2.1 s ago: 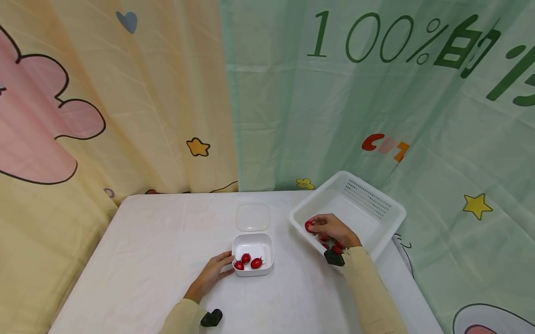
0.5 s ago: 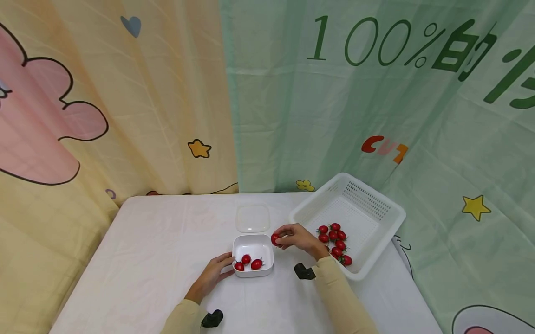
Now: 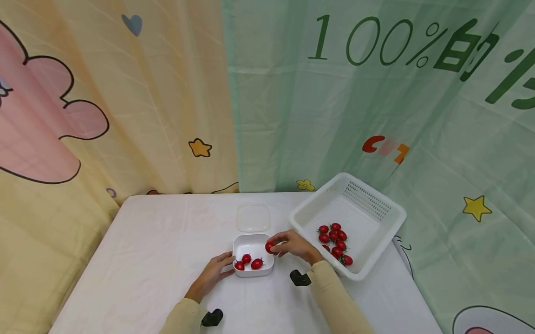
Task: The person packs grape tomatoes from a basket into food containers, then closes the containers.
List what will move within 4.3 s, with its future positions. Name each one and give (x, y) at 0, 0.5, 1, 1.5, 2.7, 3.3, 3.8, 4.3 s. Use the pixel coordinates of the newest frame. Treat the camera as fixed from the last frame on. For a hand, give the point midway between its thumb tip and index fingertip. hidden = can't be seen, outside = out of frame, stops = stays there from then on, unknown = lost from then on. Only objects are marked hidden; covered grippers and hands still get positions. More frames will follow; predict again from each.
red grape tomato: (270, 247) (265, 254) (265, 258) (265, 264) stops
right hand: (267, 248) (262, 255) (262, 260) (263, 257) (283, 233) (300, 226) (311, 228) (317, 233)

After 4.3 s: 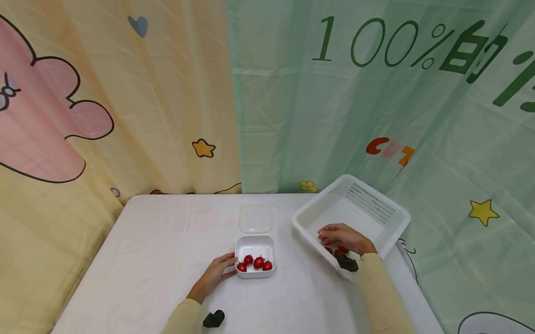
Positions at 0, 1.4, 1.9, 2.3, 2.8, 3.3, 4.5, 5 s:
red grape tomato: hidden hidden hidden (324, 244) (322, 239) (320, 237) (303, 233) (290, 237)
right hand: (320, 235) (321, 247) (321, 247) (318, 246) (318, 243) (316, 238) (300, 233) (286, 238)

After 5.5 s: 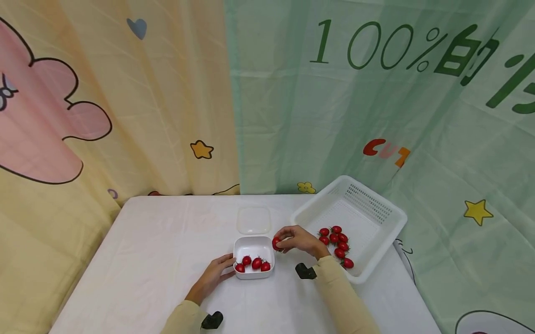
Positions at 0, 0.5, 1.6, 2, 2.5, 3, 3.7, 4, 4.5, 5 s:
red grape tomato: (277, 243) (268, 248) (257, 260) (254, 247) stops
right hand: (273, 243) (265, 248) (257, 259) (262, 253) (274, 241) (285, 234) (300, 229) (307, 230) (316, 234) (320, 239)

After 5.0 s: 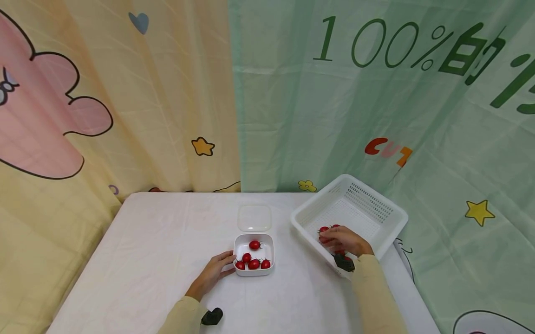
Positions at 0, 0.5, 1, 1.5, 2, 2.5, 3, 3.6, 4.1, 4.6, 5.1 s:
red grape tomato: hidden hidden hidden hidden (328, 248) (324, 244) (320, 239) (318, 234) (313, 231) (302, 231) (289, 234)
right hand: (321, 237) (324, 243) (324, 249) (321, 250) (319, 248) (318, 244) (316, 239) (314, 235) (310, 230) (299, 231) (287, 234)

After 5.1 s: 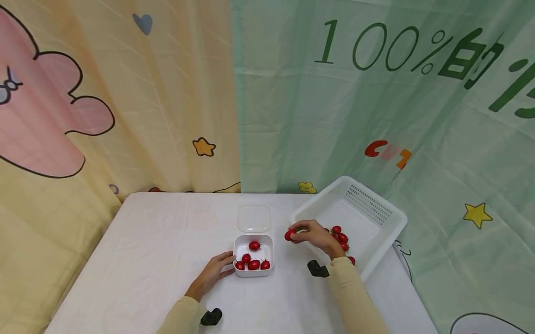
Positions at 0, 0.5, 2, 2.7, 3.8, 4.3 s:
red grape tomato: (289, 235) (276, 239) (265, 256) stops
right hand: (288, 234) (274, 239) (266, 246) (283, 234) (311, 231) (321, 240)

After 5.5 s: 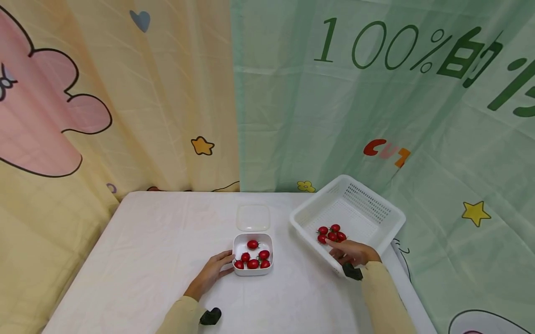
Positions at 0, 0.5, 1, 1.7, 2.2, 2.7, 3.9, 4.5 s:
red grape tomato: hidden hidden hidden (334, 256) (330, 251) (325, 242) (319, 235) (310, 230)
right hand: (328, 251) (329, 253) (329, 255) (324, 255) (322, 253) (321, 249) (314, 237) (307, 231)

